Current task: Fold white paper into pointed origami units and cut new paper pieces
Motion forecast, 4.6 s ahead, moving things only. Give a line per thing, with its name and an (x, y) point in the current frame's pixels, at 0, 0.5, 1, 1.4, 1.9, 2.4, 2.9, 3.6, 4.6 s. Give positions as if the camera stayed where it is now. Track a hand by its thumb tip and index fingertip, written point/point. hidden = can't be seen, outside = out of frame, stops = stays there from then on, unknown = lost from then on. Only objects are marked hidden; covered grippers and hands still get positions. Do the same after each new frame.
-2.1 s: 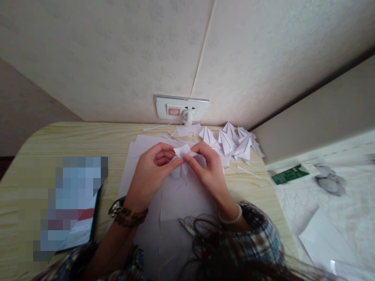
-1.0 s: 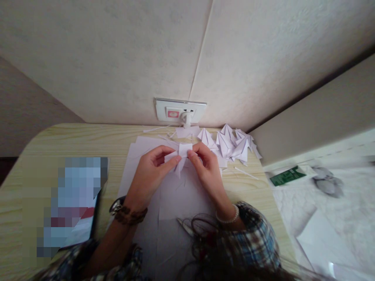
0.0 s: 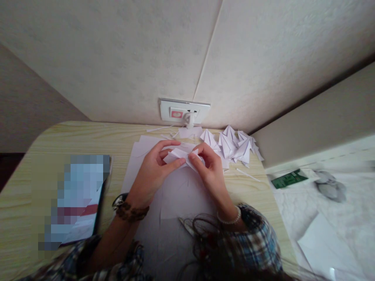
left hand: (189, 158)/(181, 144) (186, 159)/(176, 150) (188, 157)/(176, 149) (188, 157)/(177, 140) (187, 156)/(175, 145) (188, 158)/(176, 145) (185, 155)/(174, 145) (178, 145)/(169, 136) (181, 147)/(178, 151)
right hand: (189, 153)/(193, 160) (186, 155)/(191, 160) (185, 155)/(191, 162) (188, 152)/(193, 159) (186, 155)/(194, 161) (194, 153)/(196, 166) (181, 158)/(188, 166) (191, 151)/(195, 160) (196, 148)/(195, 148)

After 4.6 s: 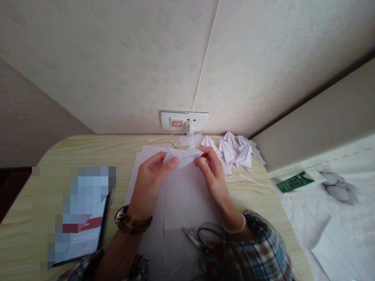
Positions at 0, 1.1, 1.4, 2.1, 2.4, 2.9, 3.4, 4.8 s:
white folded origami paper piece: (185, 158) (188, 164) (186, 166) (185, 168) (186, 169) (186, 162) (184, 164) (184, 158)
left hand: (183, 156)/(180, 160) (192, 167)/(186, 155) (190, 164)/(186, 160) (188, 163)/(179, 160) (185, 159)/(179, 158) (180, 154)/(176, 147) (182, 158)/(179, 151) (186, 168)/(183, 165)
right hand: (197, 156)/(196, 156) (193, 160)/(194, 162) (188, 163)/(190, 165) (190, 162)/(192, 168) (192, 161)/(194, 169) (188, 159)/(186, 154) (185, 161)/(185, 154) (195, 168)/(186, 167)

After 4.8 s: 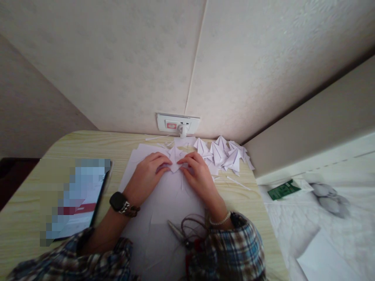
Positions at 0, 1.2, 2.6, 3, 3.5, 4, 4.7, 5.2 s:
left hand: (175, 166)/(173, 163) (171, 166)/(171, 167) (172, 166)/(171, 160) (172, 164)/(170, 160) (171, 162)/(169, 156) (171, 162)/(169, 156) (171, 163)/(169, 158) (171, 163)/(168, 161)

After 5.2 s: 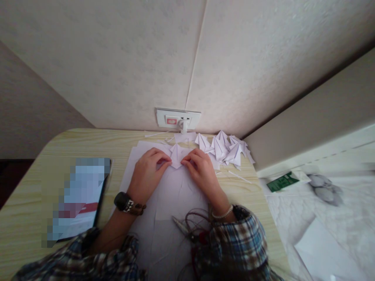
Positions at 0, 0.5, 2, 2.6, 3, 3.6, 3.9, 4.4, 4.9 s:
left hand: (172, 159)/(170, 158) (175, 159)/(172, 153) (168, 163)/(174, 162) (174, 162)/(172, 161) (173, 162)/(171, 164) (175, 161)/(172, 160) (176, 161)/(172, 158) (169, 161)/(174, 162) (162, 166)/(174, 165)
right hand: (182, 161)/(181, 164) (180, 160)/(181, 157) (189, 162)/(181, 160) (184, 165)/(181, 163) (183, 165)/(181, 164) (184, 161)/(182, 163) (184, 160)/(183, 162) (184, 159)/(180, 159) (189, 162)/(176, 164)

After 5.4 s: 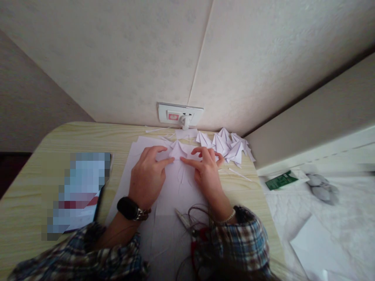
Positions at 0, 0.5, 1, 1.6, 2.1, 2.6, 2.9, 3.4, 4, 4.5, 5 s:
white folded origami paper piece: (178, 151) (177, 149) (179, 150) (179, 152) (186, 141) hidden hidden hidden hidden hidden hidden
left hand: (170, 161)/(172, 157) (164, 164)/(177, 163) (178, 159)/(177, 157) (179, 156)/(177, 149) (183, 151)/(176, 136) unknown
right hand: (198, 162)/(179, 159) (194, 165)/(175, 161) (192, 155)/(185, 153) (186, 157)/(183, 158) (198, 145)/(199, 145) unknown

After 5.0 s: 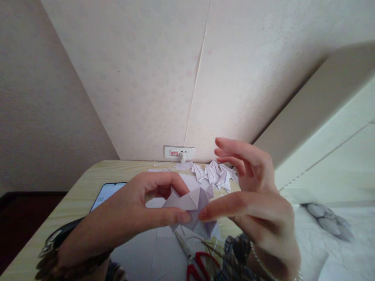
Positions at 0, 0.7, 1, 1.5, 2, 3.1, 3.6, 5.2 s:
white folded origami paper piece: (193, 208) (184, 185) (184, 191) (182, 191) (182, 194) (189, 186) stops
left hand: (194, 215)/(190, 209) (197, 187)/(188, 189) (193, 188)/(194, 181) (198, 190)/(201, 170) (199, 190)/(202, 169) (186, 180)/(192, 173) (181, 181)/(172, 172) (173, 178)/(182, 176)
right hand: (218, 195)/(201, 219) (197, 183)/(198, 179) (198, 181)/(193, 179) (203, 182)/(185, 182) (205, 184)/(185, 189) (198, 182)/(202, 180) (195, 181)/(208, 185) (197, 181)/(198, 185)

